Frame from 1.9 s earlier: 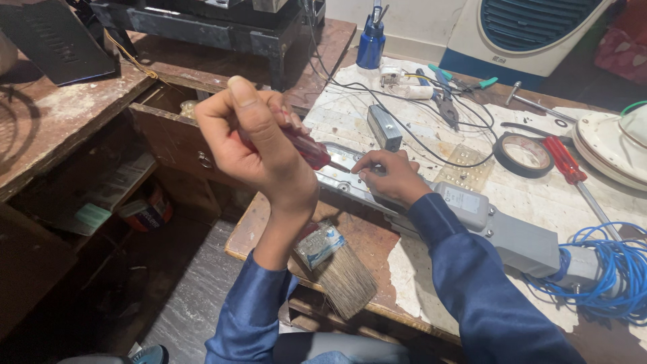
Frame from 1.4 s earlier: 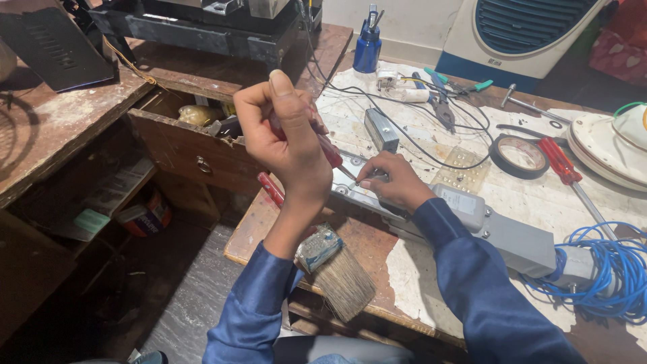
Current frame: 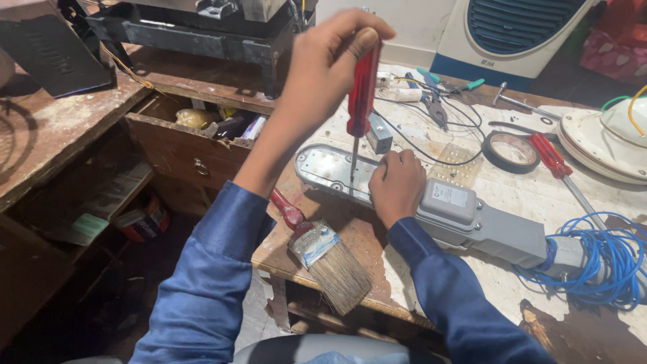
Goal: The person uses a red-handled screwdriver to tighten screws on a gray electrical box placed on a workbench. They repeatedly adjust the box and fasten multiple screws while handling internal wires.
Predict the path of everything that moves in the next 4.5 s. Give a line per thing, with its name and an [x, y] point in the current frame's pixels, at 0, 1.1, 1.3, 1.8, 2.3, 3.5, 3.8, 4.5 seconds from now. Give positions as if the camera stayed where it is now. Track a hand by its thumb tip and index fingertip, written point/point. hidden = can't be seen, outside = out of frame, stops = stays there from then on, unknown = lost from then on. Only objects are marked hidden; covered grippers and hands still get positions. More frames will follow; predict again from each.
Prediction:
red-handled screwdriver: [359, 113] [361, 112] [360, 113] [356, 112] [356, 109] [366, 113] [375, 117] [371, 120]
left hand: [377, 35]/[384, 34] [385, 35]/[386, 22] [394, 43]/[381, 29] [384, 41]/[379, 23] [367, 35]/[377, 22] [405, 47]/[387, 32] [398, 42]/[405, 29] [408, 51]/[395, 39]
right hand: [383, 168]/[384, 165] [376, 217]/[375, 182] [374, 219]/[374, 183] [391, 175]/[412, 148] [393, 176]/[410, 187] [435, 157]/[426, 155] [459, 156]/[457, 146] [434, 184]/[451, 186]

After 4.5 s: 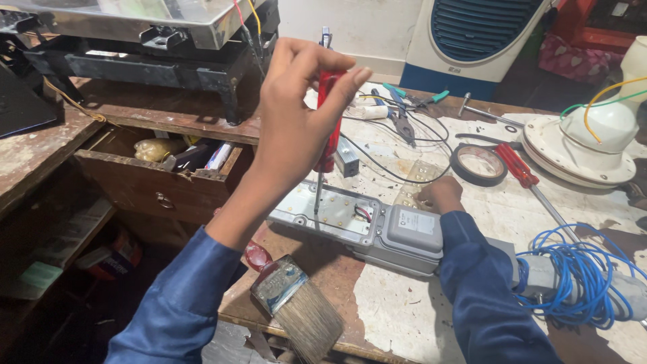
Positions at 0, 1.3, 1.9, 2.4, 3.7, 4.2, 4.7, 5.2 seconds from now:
red-handled screwdriver: [329, 152] [322, 141] [330, 141] [334, 139] [316, 149] [320, 149] [324, 152] [328, 155]
gray LED lamp housing: [412, 235] [412, 235] [412, 235] [412, 235] [412, 235] [426, 231] [419, 228] [419, 233]
left hand: [359, 81]/[345, 69] [346, 84]/[349, 51] [359, 81]/[363, 50] [355, 69]/[358, 55] [340, 67]/[325, 67] [345, 63]/[331, 54] [308, 61]/[305, 46] [358, 54]/[349, 78]
right hand: [409, 197]/[426, 198] [427, 200]/[433, 198] [426, 196]/[440, 199] [424, 191]/[435, 194] [370, 194]/[367, 186] [392, 185]/[395, 179] [382, 184]/[387, 185] [383, 193]/[390, 185]

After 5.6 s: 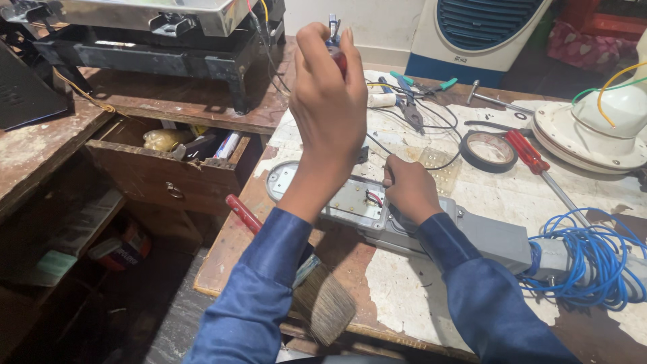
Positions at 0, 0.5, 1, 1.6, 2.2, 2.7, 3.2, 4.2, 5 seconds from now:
red-handled screwdriver: [340, 65] [342, 66] [348, 63] [326, 62] [332, 60] [341, 65] [294, 75] [315, 138] [305, 113]
left hand: [350, 33]/[329, 34] [352, 45]/[336, 39] [360, 41]/[343, 43] [336, 44]/[316, 44] [338, 42]/[321, 32] [352, 44]/[337, 47] [304, 41]/[289, 50] [274, 49]/[265, 62] [229, 39]/[225, 53]
right hand: [391, 185]/[391, 179] [391, 192]/[390, 182] [387, 177]/[391, 174] [377, 182]/[383, 175] [375, 189]/[379, 183] [372, 190]/[376, 184] [382, 167]/[384, 165] [371, 175]/[375, 168] [412, 147]/[410, 147]

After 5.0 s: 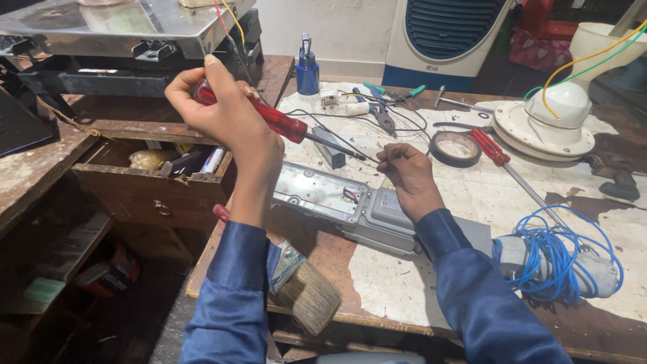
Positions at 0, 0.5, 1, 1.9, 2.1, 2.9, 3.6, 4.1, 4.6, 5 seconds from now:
red-handled screwdriver: [283, 123] [300, 124] [304, 125] [302, 110] [300, 109] [327, 107] [327, 91] [327, 83] stops
left hand: [208, 61]/[205, 74] [224, 65]/[223, 78] [228, 67]/[226, 81] [320, 74]/[294, 86] [318, 72]/[293, 86] [349, 74]/[323, 78] [344, 62]/[322, 65] [343, 56]/[323, 60] [341, 54]/[322, 60] [346, 57]/[327, 60]
right hand: [386, 151]/[385, 151] [385, 151]/[382, 154] [389, 149]/[384, 152] [375, 160]/[371, 160] [368, 170]/[367, 162] [361, 184]/[361, 175] [353, 193]/[360, 189] [357, 196]/[356, 191] stops

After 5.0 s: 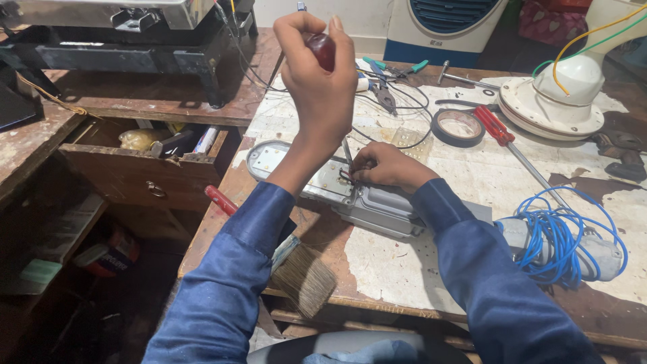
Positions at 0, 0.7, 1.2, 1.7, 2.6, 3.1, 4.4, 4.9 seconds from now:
red-handled screwdriver: [323, 55] [318, 51] [293, 63] [289, 68] [298, 76] [282, 68] [300, 58] [344, 62]
left hand: [341, 24]/[320, 28] [341, 15]/[314, 21] [319, 22]/[288, 32] [311, 32]/[281, 36] [321, 40]/[293, 41] [306, 35]/[275, 24] [326, 29]/[299, 28] [367, 28]/[340, 37]
right hand: [354, 179]/[353, 174] [361, 175]/[354, 170] [363, 176]/[358, 172] [369, 175]/[359, 171] [361, 173]/[361, 169] [364, 172]/[359, 169] stops

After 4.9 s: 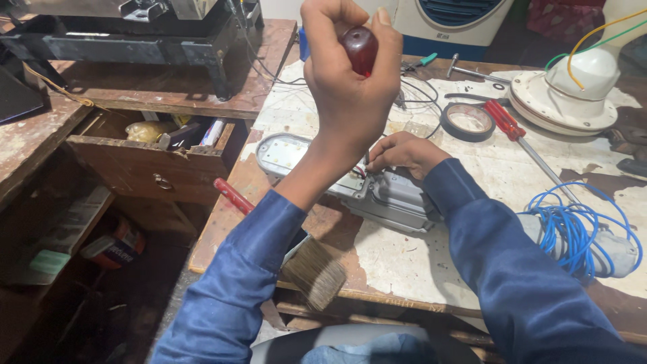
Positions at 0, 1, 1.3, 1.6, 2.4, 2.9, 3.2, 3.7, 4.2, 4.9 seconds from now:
red-handled screwdriver: [360, 53] [352, 55] [355, 52] [390, 101] [394, 42] [376, 94] [410, 93] [411, 46] [398, 45] [401, 41]
left hand: [385, 18]/[356, 27] [372, 26]/[350, 28] [378, 23]/[356, 25] [444, 31]/[403, 9] [426, 25]/outside [401, 18]/[388, 5] [427, 24]/[396, 2] [438, 46]/[411, 5] [436, 44]/outside [421, 18]/[405, 19]
right hand: [374, 169]/[369, 164] [379, 165]/[370, 164] [375, 165]/[367, 163] [368, 168]/[359, 163] [361, 149]/[375, 144] [357, 155]/[358, 143] [362, 153]/[378, 148] [364, 148]/[371, 136] [364, 148]/[366, 140] [361, 145]/[368, 141]

